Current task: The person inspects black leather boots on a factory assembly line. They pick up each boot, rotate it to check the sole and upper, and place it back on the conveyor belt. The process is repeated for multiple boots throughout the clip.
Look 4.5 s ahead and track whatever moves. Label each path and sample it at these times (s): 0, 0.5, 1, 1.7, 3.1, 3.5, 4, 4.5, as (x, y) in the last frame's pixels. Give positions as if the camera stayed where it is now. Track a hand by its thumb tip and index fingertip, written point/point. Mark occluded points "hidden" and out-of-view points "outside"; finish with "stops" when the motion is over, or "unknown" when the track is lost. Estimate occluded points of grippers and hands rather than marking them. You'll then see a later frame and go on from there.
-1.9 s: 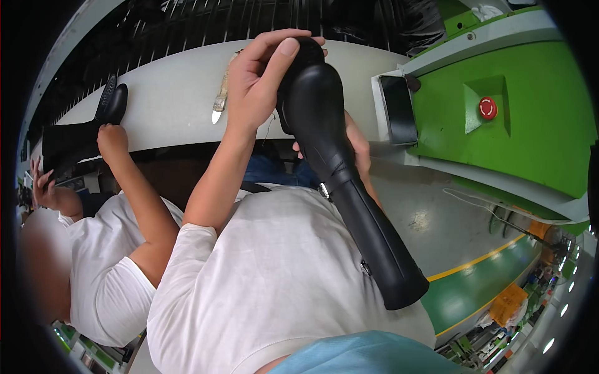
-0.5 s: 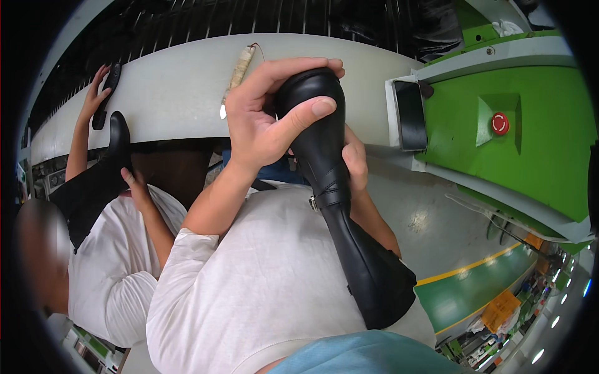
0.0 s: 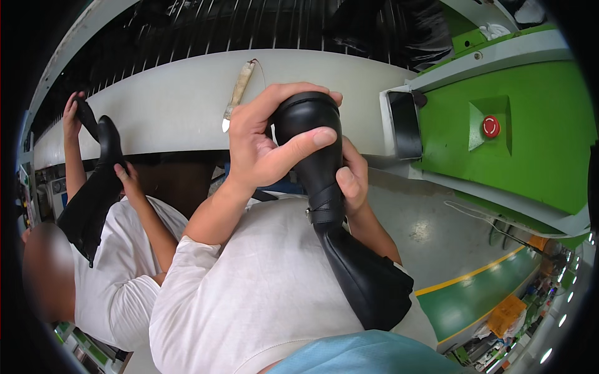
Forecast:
black leather buckled boot: (329, 206) (326, 209) (345, 203) (356, 207) (335, 102) (334, 97) (339, 103) (336, 97)
left hand: (326, 135)/(323, 91) (301, 146)/(286, 101) (295, 178)/(293, 109) (302, 174)/(306, 126) (312, 165)/(311, 133) (313, 163)/(310, 136) (321, 162)/(315, 134) (324, 156)/(315, 138)
right hand: (339, 172)/(315, 132) (341, 167)/(343, 141) (356, 163)/(358, 147) (366, 168)/(364, 146) (327, 160)/(326, 149) (324, 159)/(320, 127) (339, 156)/(344, 135) (340, 144)/(344, 111)

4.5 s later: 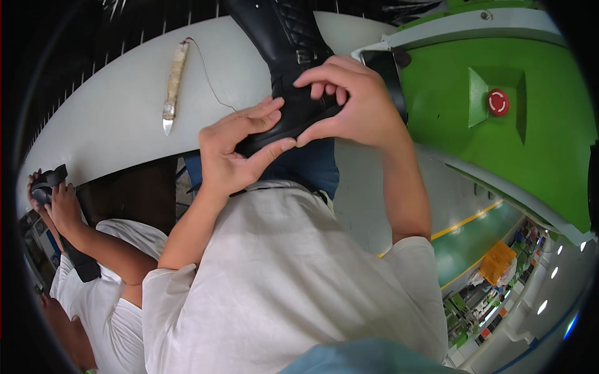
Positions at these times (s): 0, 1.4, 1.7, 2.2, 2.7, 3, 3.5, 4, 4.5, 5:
black leather buckled boot: (295, 65) (247, 82) (233, 70) (239, 68) (271, 123) (275, 121) (240, 70) (245, 86) (251, 92) (259, 71)
left hand: (288, 142)/(274, 120) (246, 116)/(216, 54) (257, 101)/(223, 41) (270, 102)/(234, 44) (270, 161)/(260, 88) (268, 145)/(307, 86) (214, 94)/(211, 49) (264, 139)/(244, 71) (260, 136)/(247, 79) (268, 130)/(257, 81)
right hand: (306, 124)/(306, 82) (334, 54)/(301, 46) (335, 42)/(307, 52) (334, 45)/(305, 40) (341, 118)/(330, 79) (323, 182)/(354, 101) (274, 107)/(294, 56) (277, 123)/(284, 114) (280, 124)/(304, 83) (322, 131)/(301, 74)

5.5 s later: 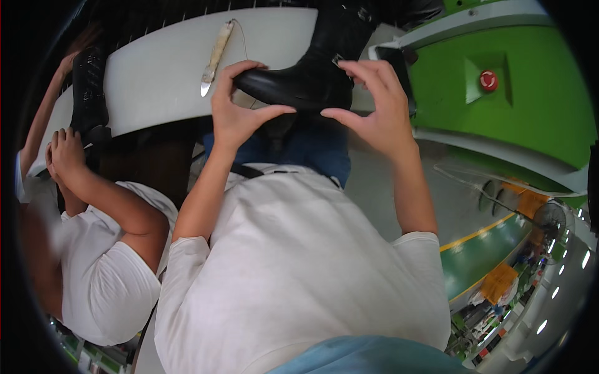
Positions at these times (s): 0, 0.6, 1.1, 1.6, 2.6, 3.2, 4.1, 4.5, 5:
black leather buckled boot: (323, 58) (308, 69) (307, 68) (306, 75) (358, 28) hidden hidden hidden hidden
left hand: (287, 104)/(254, 60) (287, 113)/(289, 80) (289, 112)/(287, 84) (289, 109)/(286, 86) (251, 126)/(215, 69) (260, 76)/(251, 63) (253, 70)/(247, 62) (245, 68)/(241, 62) unknown
right hand: (330, 110)/(339, 68) (302, 112)/(301, 101) (300, 108)/(305, 101) (308, 118)/(325, 85) (360, 65)/(370, 35) unknown

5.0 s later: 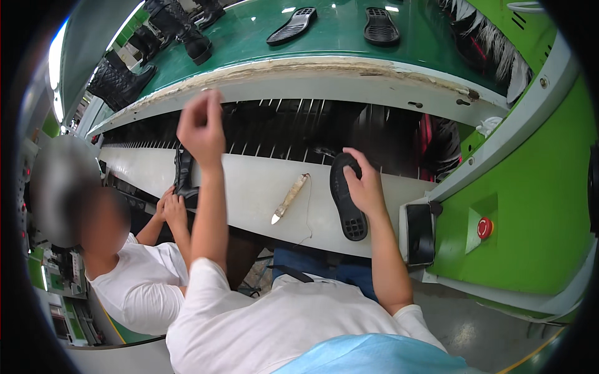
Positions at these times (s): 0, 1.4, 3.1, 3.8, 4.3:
black leather buckled boot: (183, 30) (191, 35) (170, 75) stops
left hand: (215, 98)/(212, 94) outside outside (318, 55)/(304, 57) (343, 91)/(334, 70)
right hand: (346, 168)/(345, 149) outside (338, 157)/(333, 141) (337, 119)/(338, 107) (353, 123)/(355, 109)

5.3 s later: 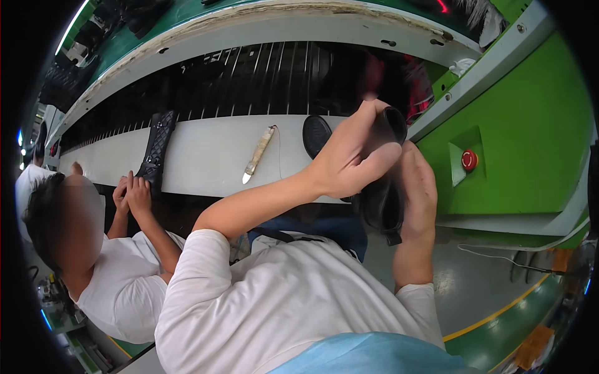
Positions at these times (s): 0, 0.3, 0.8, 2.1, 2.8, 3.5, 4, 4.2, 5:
black leather buckled boot: (382, 182) (376, 169) (353, 166) (317, 193) (385, 232) (371, 217) (385, 223) (375, 228) (333, 236)
black rubber sole: (316, 137) (316, 137) (316, 137) (316, 137) (316, 137) (319, 150) (320, 157) (317, 157) (303, 159)
left hand: (391, 149)/(392, 121) (365, 147)/(392, 121) (361, 140)/(372, 127) (267, 196)/(269, 181) (364, 190)/(373, 157) (321, 109)/(320, 100) (321, 118)/(320, 108) (319, 118)/(319, 109) (309, 130)/(322, 120)
right hand: (403, 149)/(388, 159) (394, 137)/(409, 117) (367, 137)/(377, 115) (360, 153)/(364, 142) (397, 154)/(386, 150) (381, 163)/(367, 156) (389, 162)/(357, 162) (385, 163)/(344, 162) (353, 184)/(327, 174)

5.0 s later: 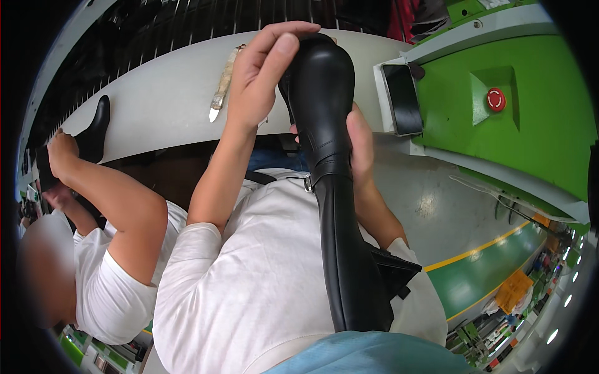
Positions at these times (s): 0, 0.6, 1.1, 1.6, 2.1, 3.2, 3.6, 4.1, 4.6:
black leather buckled boot: (332, 178) (325, 188) stops
black rubber sole: (288, 79) (294, 54) (299, 51) (302, 51) (302, 53) (296, 55) stops
left hand: (296, 40)/(312, 29) (313, 84)/(310, 42) (315, 83)/(312, 45) (329, 90)/(319, 46) (320, 90)/(318, 49) (320, 93)/(316, 55) (321, 90)/(313, 56) (318, 89)/(313, 47) (316, 89)/(311, 51)
right hand: (357, 111)/(318, 98) (345, 121)/(305, 106) (345, 121)/(309, 104) (338, 124)/(309, 106) (337, 125)/(310, 108) (332, 125)/(308, 109) stops

